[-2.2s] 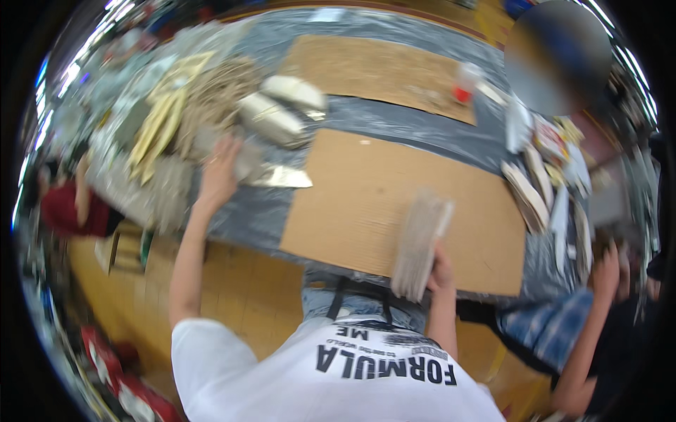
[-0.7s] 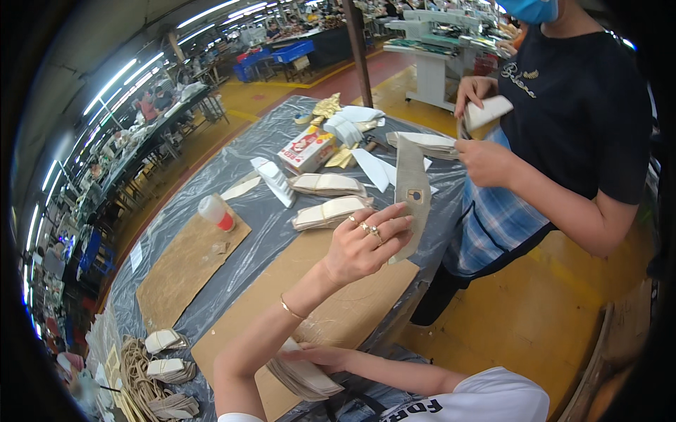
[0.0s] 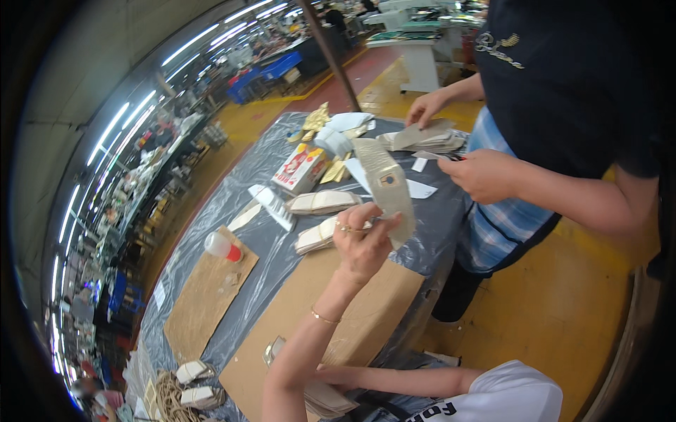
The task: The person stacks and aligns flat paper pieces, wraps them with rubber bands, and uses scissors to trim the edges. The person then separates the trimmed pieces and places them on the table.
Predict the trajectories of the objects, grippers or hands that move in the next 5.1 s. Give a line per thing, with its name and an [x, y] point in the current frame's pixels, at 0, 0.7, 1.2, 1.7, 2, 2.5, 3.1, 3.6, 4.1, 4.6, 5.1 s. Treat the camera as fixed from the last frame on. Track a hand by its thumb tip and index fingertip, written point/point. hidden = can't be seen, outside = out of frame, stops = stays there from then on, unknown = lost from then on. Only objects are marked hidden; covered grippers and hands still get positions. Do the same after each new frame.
stack of cream and beige flat pieces: [320, 395] [320, 389] [313, 378] [329, 390] [330, 397] [312, 371] [302, 377] [314, 386] [302, 379] [306, 377] [312, 376]
single metallic piece with a hole: [387, 188] [392, 205] [410, 150] stops
yellow rubber band: hidden hidden hidden hidden hidden hidden hidden [324, 361] [331, 378] [344, 380] [358, 381]
left hand: [388, 223]/[397, 219] [383, 229]/[385, 225] [354, 320]/[354, 314] [370, 171]/[375, 158] [369, 133]/[388, 123] [360, 179]/[358, 152] [313, 389]/[304, 371] [312, 389]/[313, 385] [290, 391]/[276, 373] [308, 388]/[295, 373] [317, 386]/[297, 374]
right hand: [297, 375]/[294, 377] [300, 372]/[294, 376] [312, 372]/[298, 369] [303, 372]/[299, 373] [299, 375]/[294, 378] [310, 363]/[302, 373] [290, 370]/[293, 364] [336, 366]/[308, 349] [313, 400]/[314, 363] [330, 408]/[314, 373] [341, 388]/[338, 382]

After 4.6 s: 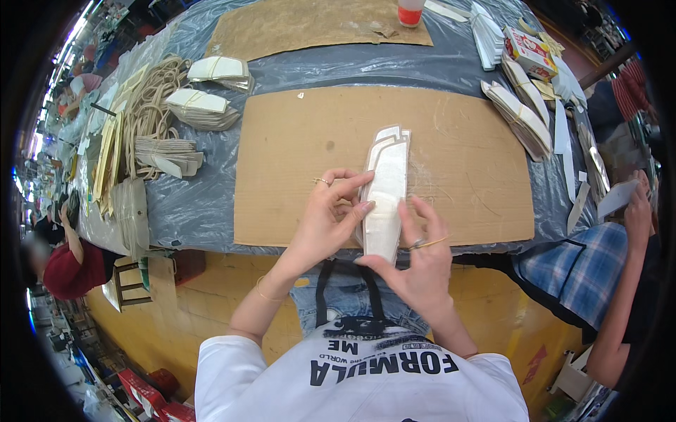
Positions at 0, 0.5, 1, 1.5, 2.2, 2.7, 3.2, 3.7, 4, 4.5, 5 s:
stack of cream and beige flat pieces: [384, 195] [385, 198] [384, 197] [388, 196] [396, 194] [414, 178] [376, 179] [365, 199] [368, 253] [276, 132] [387, 246]
yellow rubber band: [429, 243] [429, 254] [497, 209] [452, 238] [447, 236] [420, 236] [420, 214] [419, 188] [442, 171] [396, 163] [372, 219]
left hand: [369, 206]/[373, 178] [371, 211]/[367, 177] [370, 206]/[362, 176] [372, 211]/[368, 182] [381, 183]/[350, 154] [427, 182]/[398, 140] [380, 165]/[383, 147] [333, 194]/[384, 183] [375, 256]/[387, 236] [317, 156]/[263, 130] [384, 272]/[389, 207]
right hand: [371, 251]/[405, 202] [403, 241]/[405, 232] [480, 197]/[466, 201] [419, 228]/[426, 214] [428, 227]/[434, 198] [397, 235]/[411, 206] [446, 231]/[433, 195] [394, 184]/[400, 144] [422, 243]/[389, 144] [445, 159]/[432, 109] [478, 256]/[401, 184]

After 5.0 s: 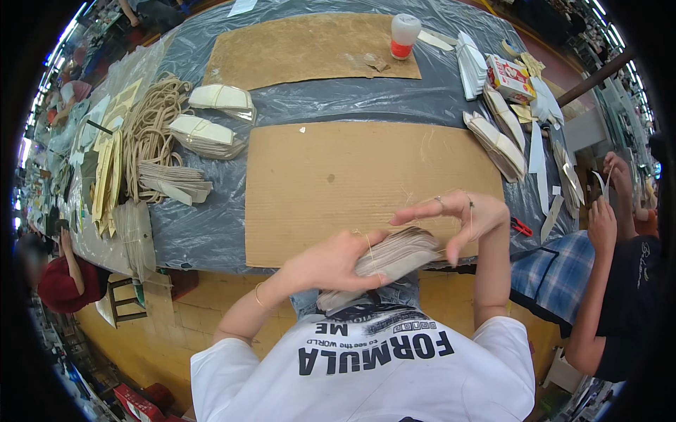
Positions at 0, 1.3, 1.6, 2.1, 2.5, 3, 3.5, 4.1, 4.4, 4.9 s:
stack of cream and beige flat pieces: [382, 264] [398, 203] [401, 201] [407, 208] [405, 219] [375, 221] [349, 213] [349, 217] stops
yellow rubber band: [372, 245] [385, 221] [392, 215] [401, 216] [397, 217] [425, 187] [425, 189] stops
left hand: [381, 286]/[382, 231] [398, 242]/[402, 193] [399, 238]/[401, 186] [398, 245]/[389, 182] [393, 251]/[394, 193] [360, 225]/[374, 183] [416, 192]/[419, 152] [422, 194]/[418, 190] [422, 196]/[419, 193] [416, 194]/[412, 191]
right hand: [456, 273]/[398, 221] [389, 246]/[428, 167] [415, 265]/[432, 170] [501, 219]/[449, 181] [453, 222]/[437, 157] [489, 185]/[435, 148] [471, 183]/[415, 153] [476, 184]/[428, 159] [477, 185]/[434, 164] [447, 179]/[414, 155]

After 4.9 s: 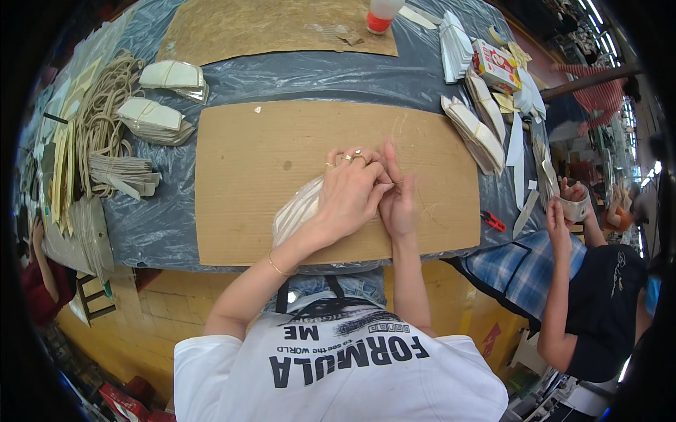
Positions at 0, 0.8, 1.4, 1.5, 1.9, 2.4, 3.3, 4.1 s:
stack of cream and beige flat pieces: [302, 209] [303, 208] [299, 204] [298, 204] [299, 204] [304, 195] [331, 208] [332, 221]
yellow rubber band: [393, 184] [389, 187] [388, 199] [388, 200] [391, 197] [377, 199] [349, 203] [360, 213]
left hand: [384, 185]/[379, 182] [381, 192]/[378, 184] [382, 193]/[385, 184] [383, 198]/[385, 189] [380, 206]/[384, 199] [376, 208]/[380, 202] [331, 234]/[315, 189] [335, 243]/[338, 207]
right hand: [419, 171]/[383, 141] [367, 204]/[384, 164] [370, 234]/[399, 221] [380, 216]/[404, 208] [401, 205]/[413, 205] [387, 224]/[394, 224] [384, 190]/[386, 180] [383, 208]/[386, 201]

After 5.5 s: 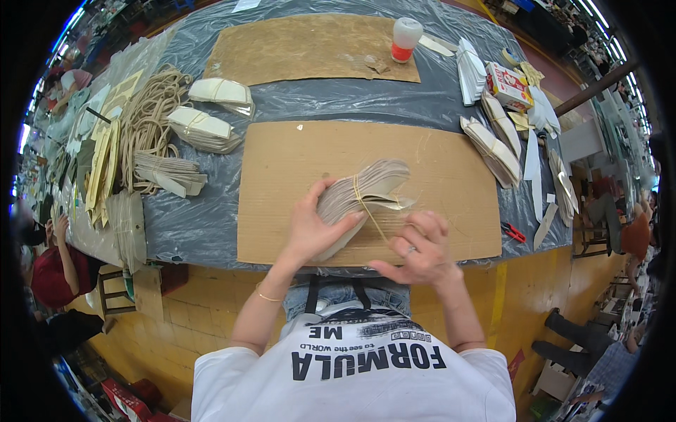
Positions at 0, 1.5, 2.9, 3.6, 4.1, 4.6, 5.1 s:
stack of cream and beige flat pieces: [354, 203] [341, 211] [186, 149] stops
banded bundle of metallic beige pieces: [491, 152] [491, 152] [498, 132] [353, 223] [362, 232] [357, 234] [350, 233]
yellow rubber band: [370, 214] [366, 195] hidden hidden hidden hidden hidden
left hand: [360, 215]/[339, 183] [358, 226]/[331, 186] [347, 233]/[339, 203] [370, 258]/[352, 213] [380, 274]/[356, 218] [358, 255]/[345, 217] [338, 248]/[337, 221]
right hand: [370, 263]/[393, 243] [373, 200]/[381, 200] [494, 154]/[513, 141] [382, 233]/[381, 218] [388, 233]/[389, 222] [374, 277]/[379, 229] [391, 250]/[372, 228]

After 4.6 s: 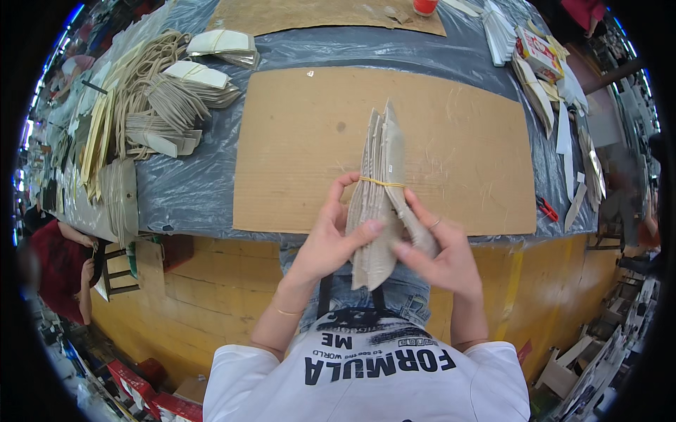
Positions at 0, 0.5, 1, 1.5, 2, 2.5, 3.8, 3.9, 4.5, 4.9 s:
red thread snips: [546, 209] [546, 209] [546, 209] [546, 209] [546, 209] [546, 209] [434, 229] [429, 233] [413, 238] [436, 224]
left hand: [380, 222]/[364, 174] [355, 212]/[353, 180] [360, 213]/[358, 178] [348, 209]/[357, 183] [352, 210]/[359, 180] [374, 233]/[365, 179] [359, 198]/[367, 181] [355, 197]/[364, 181] [369, 208]/[367, 177] [367, 203]/[361, 175]
right hand: [399, 249]/[406, 189] [422, 216]/[396, 189] [421, 235]/[402, 182] [435, 237]/[399, 187] [407, 241]/[404, 175] [497, 194]/[517, 175] [434, 240]/[440, 218] [417, 247]/[423, 223] [405, 251]/[408, 225] [414, 240]/[439, 203]

